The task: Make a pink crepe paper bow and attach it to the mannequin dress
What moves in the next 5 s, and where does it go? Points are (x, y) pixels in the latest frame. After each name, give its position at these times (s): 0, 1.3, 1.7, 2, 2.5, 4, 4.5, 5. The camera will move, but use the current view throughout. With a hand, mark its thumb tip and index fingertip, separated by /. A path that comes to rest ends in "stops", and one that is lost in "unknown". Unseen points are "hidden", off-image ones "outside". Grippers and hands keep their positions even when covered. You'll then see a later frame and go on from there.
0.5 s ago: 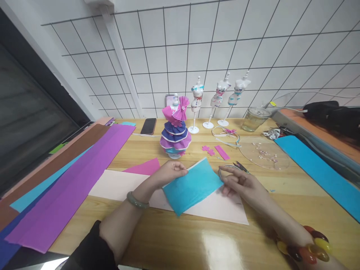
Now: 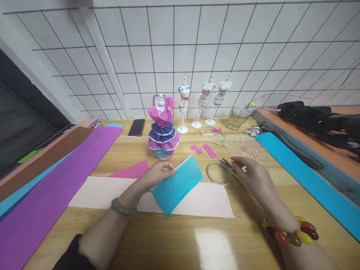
blue crepe paper piece with white edge: (177, 184) (184, 200) (185, 196) (188, 201) (185, 203) (186, 206) (184, 208) (182, 212)
small black thread snips: (227, 164) (240, 162) (234, 154) (212, 172) (210, 178) (209, 180) (206, 180) (204, 182)
left hand: (178, 172)/(174, 173) (189, 186)/(193, 185) (189, 186)/(194, 179) (190, 193)/(197, 184) (189, 194)/(196, 186) (190, 197)/(198, 188) (190, 176)/(195, 181) (191, 177)/(193, 185)
right hand: (233, 164)/(230, 161) (238, 165)/(243, 153) (236, 160)/(231, 161) (218, 170)/(222, 189) (214, 177)/(221, 192) (211, 180)/(218, 194) (210, 180)/(215, 193) (208, 181)/(214, 195)

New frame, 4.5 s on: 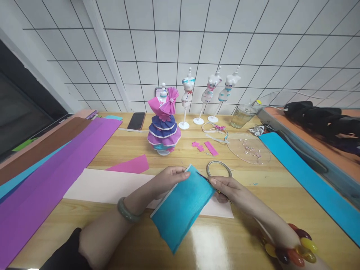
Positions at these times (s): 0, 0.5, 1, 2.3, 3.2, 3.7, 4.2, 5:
blue crepe paper piece with white edge: (183, 207) (181, 210) (182, 213) (184, 213) (185, 218) (186, 218) (185, 218) (182, 215)
small black thread snips: (207, 179) (205, 181) (205, 182) (203, 179) (201, 180) (201, 180) (209, 173) (232, 166)
left hand: (190, 174)/(195, 179) (191, 175)/(193, 183) (194, 178)/(195, 186) (192, 175)/(189, 184) (196, 180)/(187, 188) (196, 180)/(188, 188) (196, 180)/(188, 189) (193, 176)/(193, 184)
right hand: (211, 179)/(216, 193) (209, 180)/(215, 195) (207, 181)/(210, 196) (206, 181)/(206, 194) (204, 182)/(196, 189) (204, 182)/(203, 194) (212, 175)/(211, 187) (236, 165)/(237, 163)

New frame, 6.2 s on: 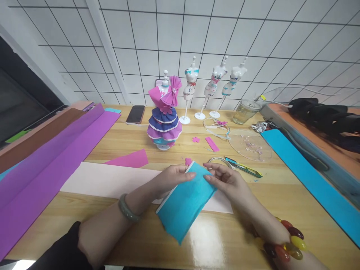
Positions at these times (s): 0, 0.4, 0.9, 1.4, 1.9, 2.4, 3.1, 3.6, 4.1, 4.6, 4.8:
blue crepe paper piece with white edge: (187, 200) (190, 186) (190, 186) (193, 186) (193, 187) (192, 188) (187, 189) (188, 195) (187, 206) stops
pink crepe paper piece: (130, 159) (130, 159) (130, 159) (130, 159) (130, 159) (130, 159) (130, 159) (130, 159) (133, 161) (161, 167) (159, 179)
left hand: (196, 175)/(199, 178) (194, 174)/(197, 172) (191, 169)/(194, 169) (186, 163)/(184, 172) (188, 169)/(187, 175) (187, 170)/(182, 177) (186, 171)/(183, 177) (166, 166)/(164, 172) (129, 162)/(128, 159) (162, 161)/(168, 156) (173, 170)/(181, 156)
right hand: (206, 177)/(203, 167) (202, 181)/(201, 167) (205, 177)/(199, 169) (207, 175)/(206, 174) (206, 178)/(200, 168) (205, 179)/(200, 169) (204, 183)/(199, 178) (201, 188)/(199, 186) (198, 192)/(194, 189) (198, 190)/(194, 185) (199, 189)/(195, 181)

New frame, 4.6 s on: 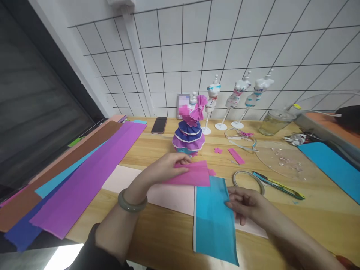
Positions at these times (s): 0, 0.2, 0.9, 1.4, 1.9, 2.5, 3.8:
blue crepe paper piece with white edge: (215, 219) (215, 217) (219, 217) (228, 214) (229, 212) (232, 213) (222, 199)
pink crepe paper piece: (188, 175) (187, 185) (206, 205) (219, 217) (222, 219) (228, 220) (224, 205)
left hand: (189, 169)/(193, 165) (199, 178)/(206, 165) (215, 182)/(214, 180) (213, 189)/(218, 183) (215, 189)/(216, 185) (222, 194)/(224, 191) (216, 175)/(216, 176)
right hand: (225, 202)/(219, 197) (226, 202)/(220, 192) (227, 196)/(224, 181) (229, 194)/(225, 175) (229, 192)/(222, 191) (228, 191)/(226, 175) (240, 188)/(243, 163)

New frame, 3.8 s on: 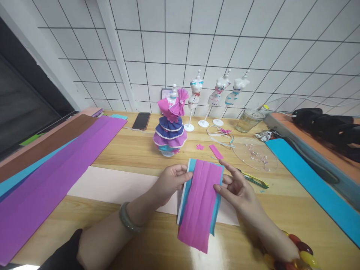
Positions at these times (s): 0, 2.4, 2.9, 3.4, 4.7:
blue crepe paper piece with white edge: (200, 197) (204, 193) (194, 204) (193, 204) (194, 208)
pink crepe paper piece: (201, 204) (205, 197) (195, 211) (196, 208) (198, 213)
left hand: (196, 173)/(196, 173) (207, 187)/(197, 183) (201, 181)/(196, 183) (202, 180)/(193, 175) (208, 187)/(206, 181)
right hand: (217, 184)/(221, 159) (216, 186)/(217, 157) (217, 183)/(219, 160) (215, 184)/(217, 160) (213, 183)/(214, 162)

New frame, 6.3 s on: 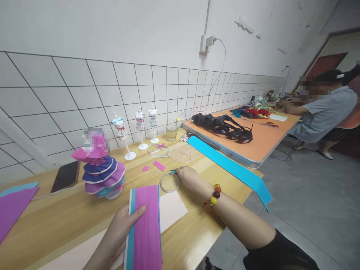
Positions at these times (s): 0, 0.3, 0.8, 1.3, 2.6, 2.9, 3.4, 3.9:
blue crepe paper piece with white edge: (142, 227) (142, 223) (139, 216) hidden (133, 223) (133, 224) stops
pink crepe paper piece: (147, 229) (147, 225) (142, 217) hidden (137, 228) (137, 230) (136, 232) (137, 233)
small black thread snips: hidden (180, 168) (159, 170) (158, 175) (155, 196) (153, 198) stops

